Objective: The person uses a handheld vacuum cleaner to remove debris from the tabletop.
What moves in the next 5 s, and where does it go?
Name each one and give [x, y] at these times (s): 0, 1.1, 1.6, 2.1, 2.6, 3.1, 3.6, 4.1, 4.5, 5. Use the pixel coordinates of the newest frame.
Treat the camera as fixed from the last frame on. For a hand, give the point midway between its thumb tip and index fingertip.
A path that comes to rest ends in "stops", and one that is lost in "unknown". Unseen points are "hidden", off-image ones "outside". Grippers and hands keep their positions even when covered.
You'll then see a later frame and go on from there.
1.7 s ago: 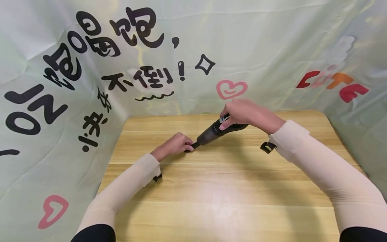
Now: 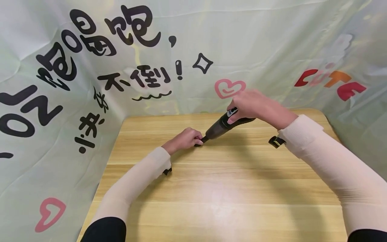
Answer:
black handheld vacuum cleaner: [224, 124] [238, 128] [236, 129] [233, 128] [233, 129] [231, 131] [228, 130] [222, 126] [210, 120] [211, 118]
left hand: [206, 143] [212, 139] [209, 139] [207, 140] [205, 142] [202, 143] [200, 144] [198, 141] [194, 138] [195, 136]
right hand: [232, 118] [247, 123] [244, 123] [242, 123] [242, 123] [240, 125] [236, 125] [229, 123] [219, 117] [218, 115]

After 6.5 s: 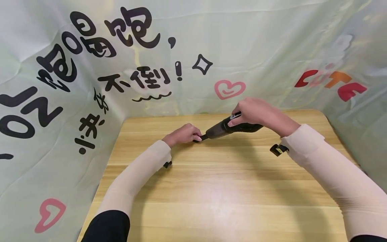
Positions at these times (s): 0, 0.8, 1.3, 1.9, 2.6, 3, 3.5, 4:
black handheld vacuum cleaner: [228, 126] [259, 136] [268, 138] [273, 138] [276, 140] [277, 143] [270, 144] [255, 137]
left hand: [205, 141] [227, 151] [235, 154] [241, 155] [242, 157] [239, 159] [231, 155] [220, 143]
right hand: [237, 124] [266, 127] [275, 127] [281, 127] [284, 129] [287, 132] [282, 133] [267, 127]

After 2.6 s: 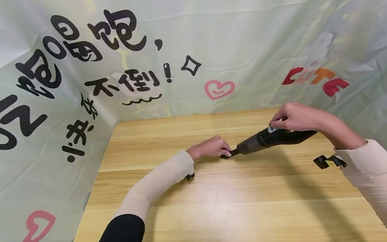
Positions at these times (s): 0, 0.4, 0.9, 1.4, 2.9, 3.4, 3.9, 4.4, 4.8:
black handheld vacuum cleaner: [266, 138] [267, 141] [261, 142] [246, 136] [235, 134] [229, 134] [224, 131] [221, 134] [224, 136]
left hand: [234, 156] [231, 158] [224, 154] [213, 143] [203, 141] [201, 141] [198, 141] [192, 140] [193, 140]
right hand: [274, 127] [277, 129] [272, 131] [257, 126] [246, 125] [239, 125] [233, 121] [230, 125] [235, 126]

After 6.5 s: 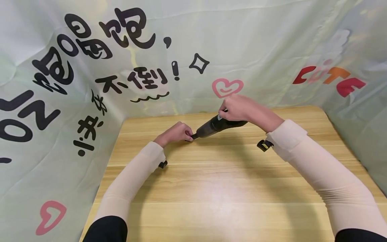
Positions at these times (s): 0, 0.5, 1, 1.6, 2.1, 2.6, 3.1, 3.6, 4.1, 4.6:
black handheld vacuum cleaner: [218, 124] [224, 122] [232, 122] [237, 121] [235, 124] [238, 125] [243, 128] [254, 130] [261, 131] [266, 133]
left hand: [196, 140] [203, 140] [210, 141] [213, 140] [212, 142] [213, 142] [215, 143] [225, 149] [232, 154] [236, 156]
right hand: [225, 115] [229, 112] [237, 112] [242, 110] [241, 113] [248, 116] [251, 118] [262, 119] [267, 120] [272, 123]

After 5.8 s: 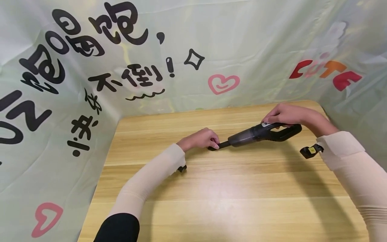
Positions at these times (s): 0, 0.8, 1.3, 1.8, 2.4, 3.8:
black handheld vacuum cleaner: [258, 133] [244, 137] [235, 139] [231, 142] [230, 140] [229, 128]
left hand: [223, 148] [209, 145] [200, 140] [195, 142] [195, 140] [196, 127]
right hand: [267, 122] [255, 128] [248, 132] [243, 135] [242, 133] [244, 124]

